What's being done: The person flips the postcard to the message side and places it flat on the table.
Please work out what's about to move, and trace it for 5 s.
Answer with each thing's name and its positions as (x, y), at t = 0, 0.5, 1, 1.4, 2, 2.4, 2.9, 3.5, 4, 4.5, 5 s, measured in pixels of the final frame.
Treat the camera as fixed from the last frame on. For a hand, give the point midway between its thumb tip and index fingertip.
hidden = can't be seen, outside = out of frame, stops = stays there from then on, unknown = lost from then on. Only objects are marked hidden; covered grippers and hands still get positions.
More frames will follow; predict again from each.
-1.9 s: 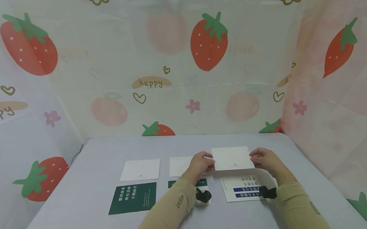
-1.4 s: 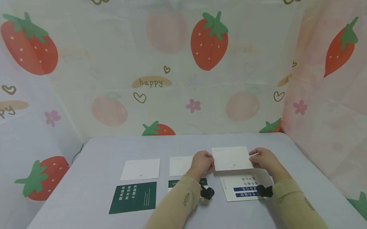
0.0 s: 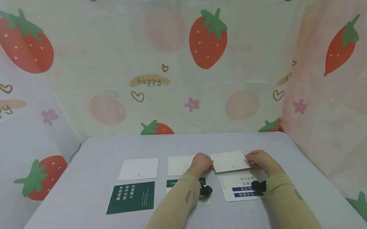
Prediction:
left hand: (208, 160) (208, 160) (208, 159) (207, 157) (207, 158) (208, 161) (209, 167) (210, 171) (212, 172) stops
right hand: (239, 155) (238, 154) (239, 155) (239, 155) (238, 154) (238, 153) (243, 158) (248, 163) (249, 166) stops

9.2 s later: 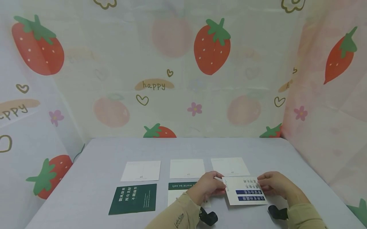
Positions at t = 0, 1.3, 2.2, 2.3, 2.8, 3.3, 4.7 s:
white postcard with blue stripes: (244, 190) (244, 184) (244, 180) stops

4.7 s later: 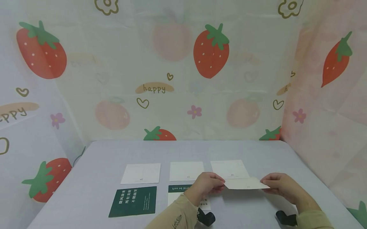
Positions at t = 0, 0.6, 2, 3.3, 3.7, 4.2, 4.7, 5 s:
white postcard with blue stripes: (245, 183) (243, 185) (241, 192) stops
left hand: (220, 177) (218, 179) (215, 183) (215, 185) (216, 186) (214, 182) (208, 177) (204, 175)
right hand: (253, 178) (253, 180) (252, 187) (251, 184) (252, 184) (249, 179) (240, 173) (234, 170)

